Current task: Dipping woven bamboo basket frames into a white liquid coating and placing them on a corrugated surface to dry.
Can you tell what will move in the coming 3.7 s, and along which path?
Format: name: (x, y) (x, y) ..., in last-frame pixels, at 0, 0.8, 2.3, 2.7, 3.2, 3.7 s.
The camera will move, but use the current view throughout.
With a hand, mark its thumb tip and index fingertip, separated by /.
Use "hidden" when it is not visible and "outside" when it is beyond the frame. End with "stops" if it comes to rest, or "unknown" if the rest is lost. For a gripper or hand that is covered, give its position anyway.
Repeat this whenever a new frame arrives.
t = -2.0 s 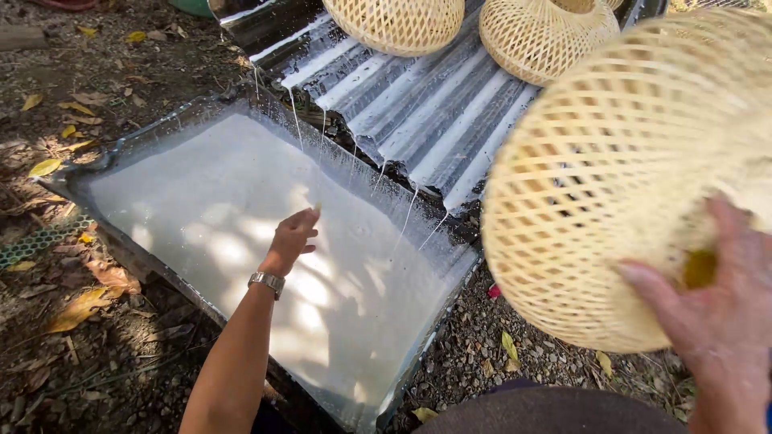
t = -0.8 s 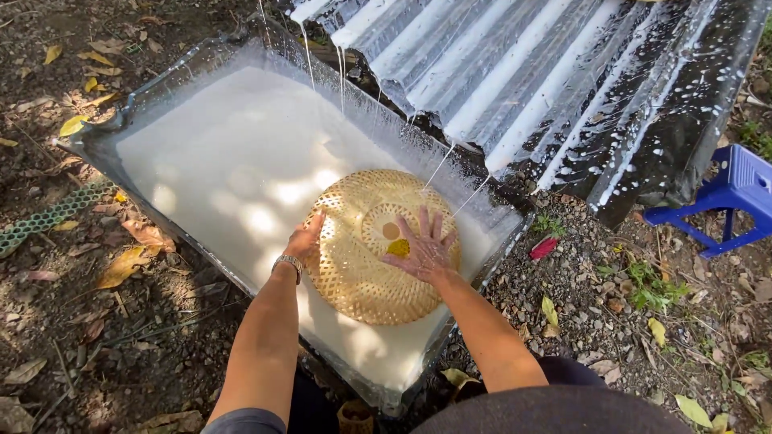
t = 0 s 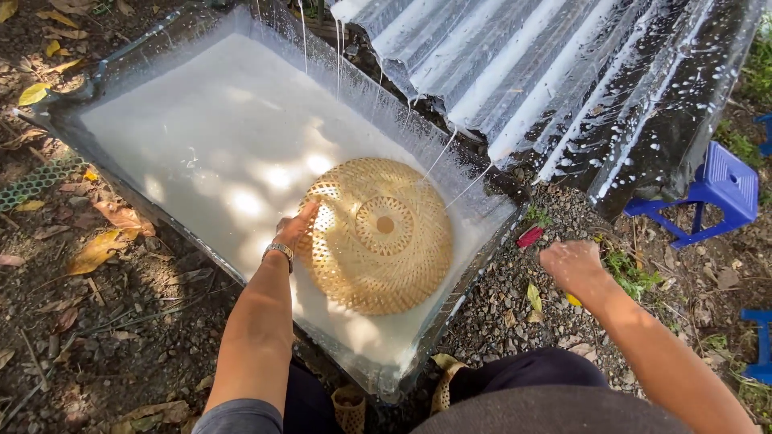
round woven bamboo basket: (375, 235) (357, 198) (351, 215) (326, 206) (291, 204) (505, 42)
small yellow leaf: (573, 299) (564, 276) stops
left hand: (316, 201)/(316, 211) (360, 175)/(332, 146) (276, 194)/(281, 216) (285, 191)/(273, 174) (197, 194)/(212, 217) (424, 108)/(372, 49)
right hand: (525, 264)/(530, 255) (402, 201)/(380, 211) (431, 191)/(423, 211) (406, 188)/(398, 212) (364, 165)/(401, 164) (646, 54)/(647, 41)

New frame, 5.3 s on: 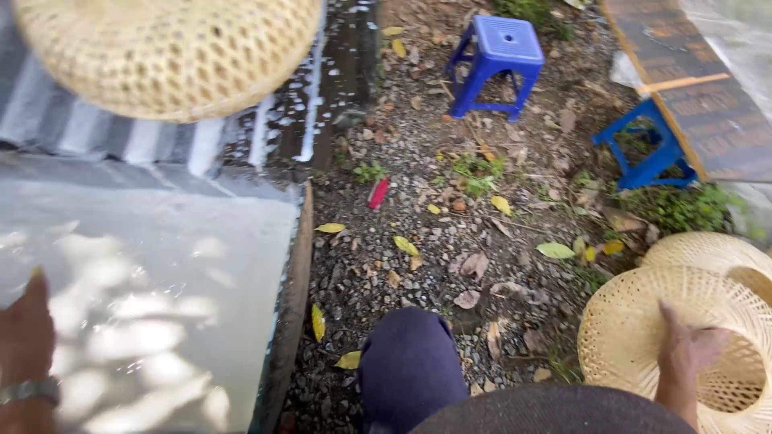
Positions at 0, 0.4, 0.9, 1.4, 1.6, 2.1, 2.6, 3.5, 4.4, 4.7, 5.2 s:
round woven bamboo basket: (678, 350) (415, 113) outside (157, 347) (160, 345) (176, 351) (107, 342) (197, 298) (182, 333) (152, 342) (132, 338)
left hand: (37, 285)/(4, 289) outside outside (68, 344)/(31, 343) (74, 343)/(45, 346) (67, 347)/(75, 374) (21, 306)/outside (135, 314)/(173, 325) (58, 346)/(76, 378) (38, 357)/(20, 386) (40, 360)/(92, 349)
right hand: (660, 305)/(713, 311) (469, 212)/(475, 196) outside/(20, 404) (173, 311)/(195, 257) (176, 308)/(197, 258) (189, 310)/(218, 267) (187, 260)/(198, 277) (160, 239)/(209, 207) (217, 258)/(241, 249) (222, 273)/(242, 285) (114, 277)/(180, 233)

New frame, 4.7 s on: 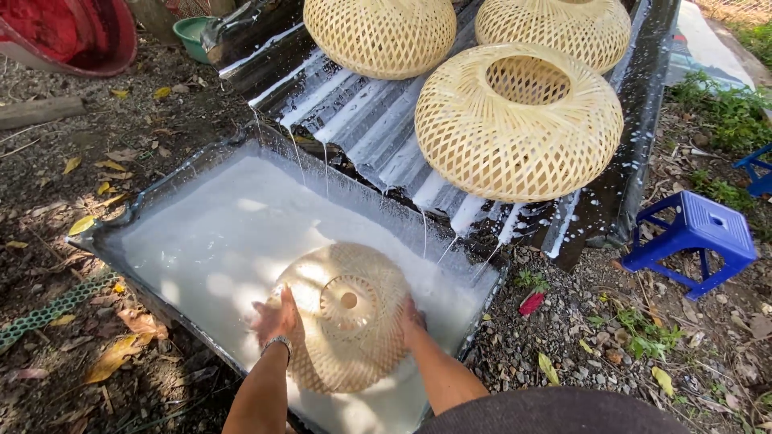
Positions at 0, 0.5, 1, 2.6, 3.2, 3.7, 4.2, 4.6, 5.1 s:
round woven bamboo basket: (341, 316) (349, 301) (313, 222) hidden hidden hidden hidden hidden hidden
round woven bamboo basket: hidden hidden hidden hidden (430, 236) (341, 311) (350, 303) (344, 320) (330, 292)
left hand: (287, 286)/(257, 299) (287, 288)/(309, 298) (237, 273)/(279, 268) (333, 283)/(316, 280) (247, 245)/(266, 251) (283, 274)/(265, 265) (301, 278)/(288, 273) (294, 292)/(300, 290) (319, 249)/(294, 240)
right hand: (410, 288)/(406, 305) (379, 256)/(416, 244) (328, 183)/(366, 130) outside (444, 425)/(416, 345) (350, 352)/(338, 304) (373, 303)/(402, 263) (360, 318)/(390, 282) (378, 288)/(375, 300)

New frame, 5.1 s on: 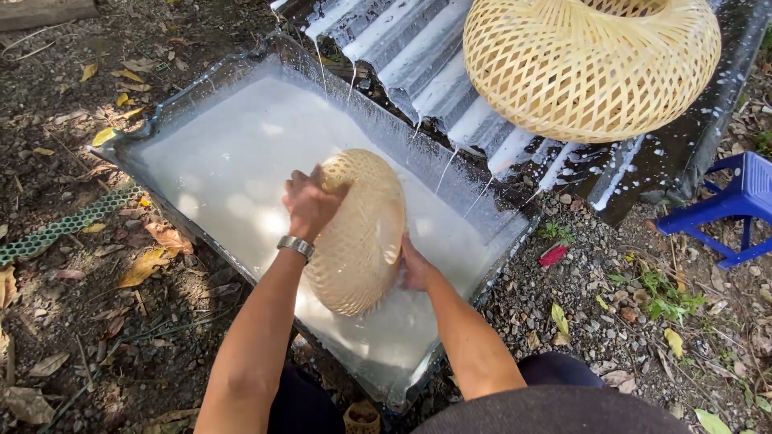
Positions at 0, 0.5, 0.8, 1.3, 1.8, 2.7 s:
round woven bamboo basket: (356, 231) (434, 250) (427, 249) (430, 246) (423, 236) (348, 246)
left hand: (349, 187)/(321, 176) (410, 209)/(389, 196) (383, 230)/(381, 245) (359, 224)/(349, 243) (348, 207)/(351, 215) (297, 194)/(287, 224)
right hand: (404, 231)/(398, 243) (502, 172)/(498, 183) (467, 198)/(479, 190) (469, 202)/(469, 180) (466, 203)/(479, 192) (420, 230)/(396, 235)

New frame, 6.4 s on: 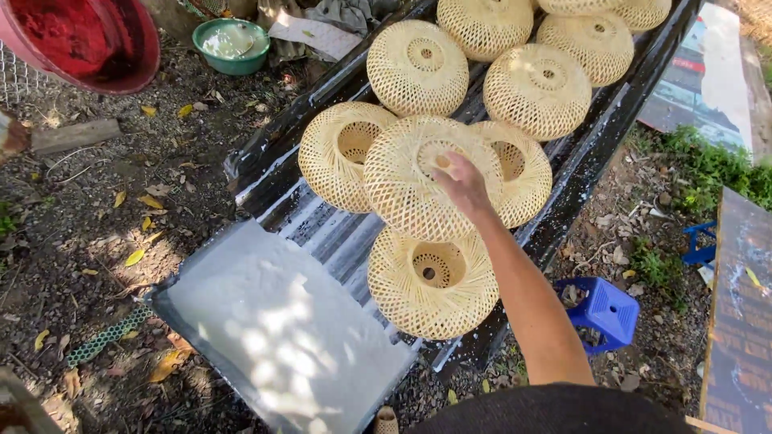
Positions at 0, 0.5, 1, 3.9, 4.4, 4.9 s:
round woven bamboo basket: (432, 176) (439, 170) (449, 173) hidden hidden hidden
right hand: (439, 167)/(455, 147) (485, 215)/(473, 225) (491, 215)/(477, 212) outside outside outside

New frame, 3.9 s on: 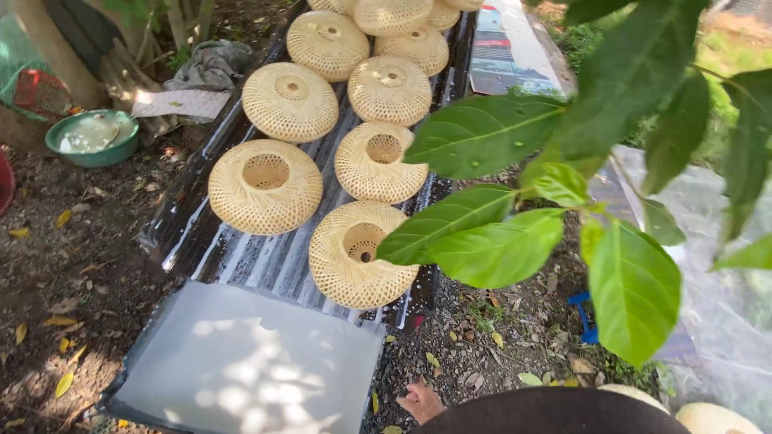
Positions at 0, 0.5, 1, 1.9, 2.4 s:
right hand: (400, 404)/(408, 387) outside/(499, 433) (530, 382)/(530, 384) outside outside

